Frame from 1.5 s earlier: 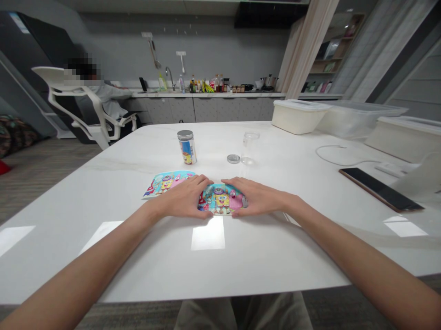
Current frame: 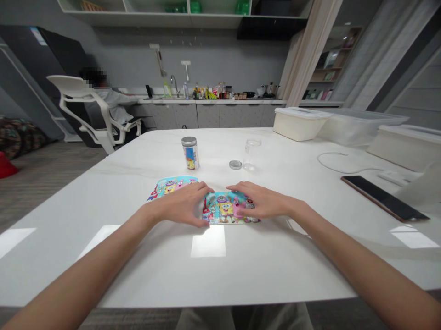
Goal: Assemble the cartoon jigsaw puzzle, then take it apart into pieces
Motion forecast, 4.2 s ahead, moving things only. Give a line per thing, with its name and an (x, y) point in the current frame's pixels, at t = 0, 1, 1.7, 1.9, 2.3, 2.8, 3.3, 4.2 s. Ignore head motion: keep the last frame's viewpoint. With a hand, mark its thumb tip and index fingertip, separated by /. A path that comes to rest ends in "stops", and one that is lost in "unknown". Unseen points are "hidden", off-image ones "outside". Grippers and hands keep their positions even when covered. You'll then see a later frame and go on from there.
cartoon reference picture sheet: (172, 188) (196, 194) (227, 184) (227, 186) (226, 181) (225, 183) (223, 180) (220, 166)
left hand: (207, 223)/(214, 196) (190, 183)/(189, 172) (215, 187)/(213, 182) (218, 189)/(217, 186) (211, 180)/(211, 186) (213, 191)/(211, 179) (210, 178)/(207, 178) (205, 176)/(196, 170)
right hand: (237, 214)/(225, 190) (233, 190)/(228, 177) (238, 173)/(239, 176) (234, 182)/(238, 175) (235, 180)/(237, 176) (237, 175)/(237, 180) (234, 180)/(234, 173) (243, 176)/(245, 166)

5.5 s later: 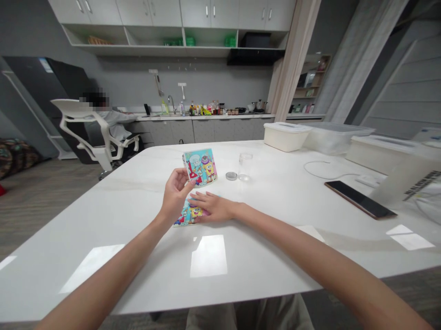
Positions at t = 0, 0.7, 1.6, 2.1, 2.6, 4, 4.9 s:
cartoon reference picture sheet: (201, 168) (222, 182) (231, 204) (234, 205) (235, 208) (237, 215) (238, 214)
left hand: (197, 180)/(190, 175) (209, 192)/(213, 192) (226, 227)/(230, 220) (226, 220)/(229, 219) (227, 220)/(230, 218) (229, 221)/(230, 214) (226, 218)/(228, 215)
right hand: (194, 222)/(187, 202) (245, 193)/(241, 173) (246, 213)/(242, 216) (246, 218)/(243, 218) (247, 218)/(245, 218) (244, 218)/(244, 214) (247, 221)/(245, 216)

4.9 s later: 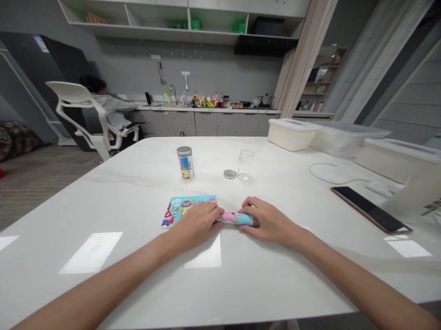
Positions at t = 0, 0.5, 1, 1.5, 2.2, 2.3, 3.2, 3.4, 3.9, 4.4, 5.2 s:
cartoon reference picture sheet: (234, 218) (225, 199) (211, 197) (218, 200) (219, 198) (223, 196) (258, 170) (260, 169) (261, 165) (238, 180) (241, 182)
clear lidless plastic jar: (246, 166) (246, 166) (246, 166) (246, 166) (246, 166) (246, 166) (243, 159) (247, 162) (245, 176) (238, 182) (241, 182)
left hand: (220, 221)/(223, 218) (222, 206)/(223, 206) (216, 204)/(211, 201) (218, 217)/(220, 203) (213, 209)/(213, 210) (213, 206)/(218, 202) (251, 165)/(240, 153) (255, 167)/(246, 158) (246, 189)/(241, 175) (245, 186)/(239, 174) (242, 191)/(240, 176)
right hand: (243, 227)/(242, 221) (232, 205)/(230, 204) (213, 189)/(214, 181) (207, 199)/(208, 190) (211, 199)/(218, 184) (215, 194)/(220, 185) (261, 165)/(264, 165) (267, 162)/(268, 162) (264, 161)/(278, 147) (244, 177)/(239, 174) (237, 188)/(234, 180)

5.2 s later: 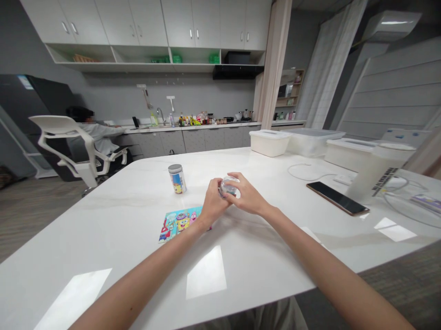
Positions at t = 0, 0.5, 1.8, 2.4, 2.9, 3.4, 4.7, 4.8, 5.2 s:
cartoon jigsaw puzzle: (183, 222) (183, 222) (183, 222) (183, 222) (183, 222) (183, 222) (197, 225) (201, 225) (205, 225)
cartoon reference picture sheet: (228, 190) (228, 191) (230, 193) (234, 195) (230, 192) (236, 186) (236, 182) stops
clear lidless plastic jar: (228, 190) (228, 191) (230, 193) (233, 195) (229, 190) (235, 184) stops
left hand: (230, 198)/(227, 184) (234, 198)/(227, 185) (234, 205)/(234, 193) (231, 208)/(232, 198) (238, 197)/(231, 183) (196, 204)/(195, 200) (186, 236)/(194, 216) (191, 235)/(199, 215) (191, 239)/(195, 216)
right hand: (225, 195)/(221, 189) (228, 188)/(228, 184) (234, 183)/(227, 180) (237, 189)/(234, 190) (231, 185)/(227, 181) (233, 185)/(235, 174) (199, 217)/(196, 211) (199, 219)/(197, 213) (200, 222)/(198, 215)

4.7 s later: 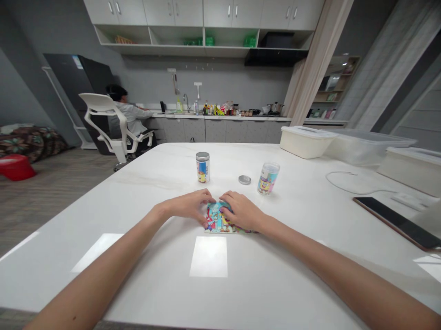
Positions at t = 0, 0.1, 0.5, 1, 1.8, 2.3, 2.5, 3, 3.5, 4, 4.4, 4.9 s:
cartoon jigsaw puzzle: (226, 220) (231, 221) (233, 222) (240, 226) (243, 227) stops
red and teal puzzle piece: hidden hidden hidden hidden hidden hidden hidden hidden hidden hidden (223, 218) (213, 217)
left hand: (209, 226)/(217, 207) (214, 227)/(222, 207) (214, 231)/(218, 208) (222, 232)/(222, 209) (220, 207)/(220, 209) (222, 215)/(221, 213) (222, 218)/(221, 215) (222, 217)/(221, 215) (224, 216)/(219, 212) (225, 216)/(220, 210) (228, 220)/(224, 211) (222, 213)/(220, 206)
right hand: (223, 210)/(219, 203) (223, 212)/(219, 205) (223, 215)/(221, 208) (225, 213)/(224, 208) stops

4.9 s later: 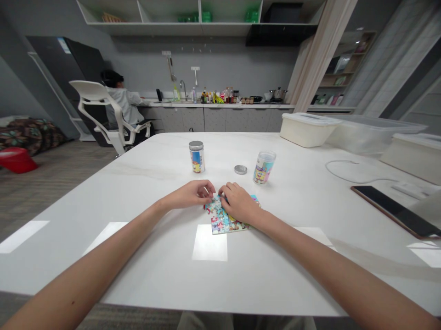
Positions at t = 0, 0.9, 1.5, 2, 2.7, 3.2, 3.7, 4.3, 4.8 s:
light blue puzzle piece: hidden hidden (216, 205) (218, 208) (207, 196) hidden hidden hidden hidden
left hand: (214, 203)/(213, 196) (216, 212)/(215, 208) (213, 211)/(214, 206) (218, 212)/(214, 214) (208, 198)/(202, 197) (212, 204)/(209, 203) (217, 225)/(215, 221) (213, 220)/(214, 216) (212, 222)/(208, 217)
right hand: (221, 198)/(219, 196) (219, 210)/(216, 203) (219, 207)/(220, 204) (221, 206)/(222, 203) (222, 191)/(219, 192) (226, 194)/(221, 192) (222, 202)/(217, 202) (223, 199)/(219, 199) (223, 195)/(223, 197)

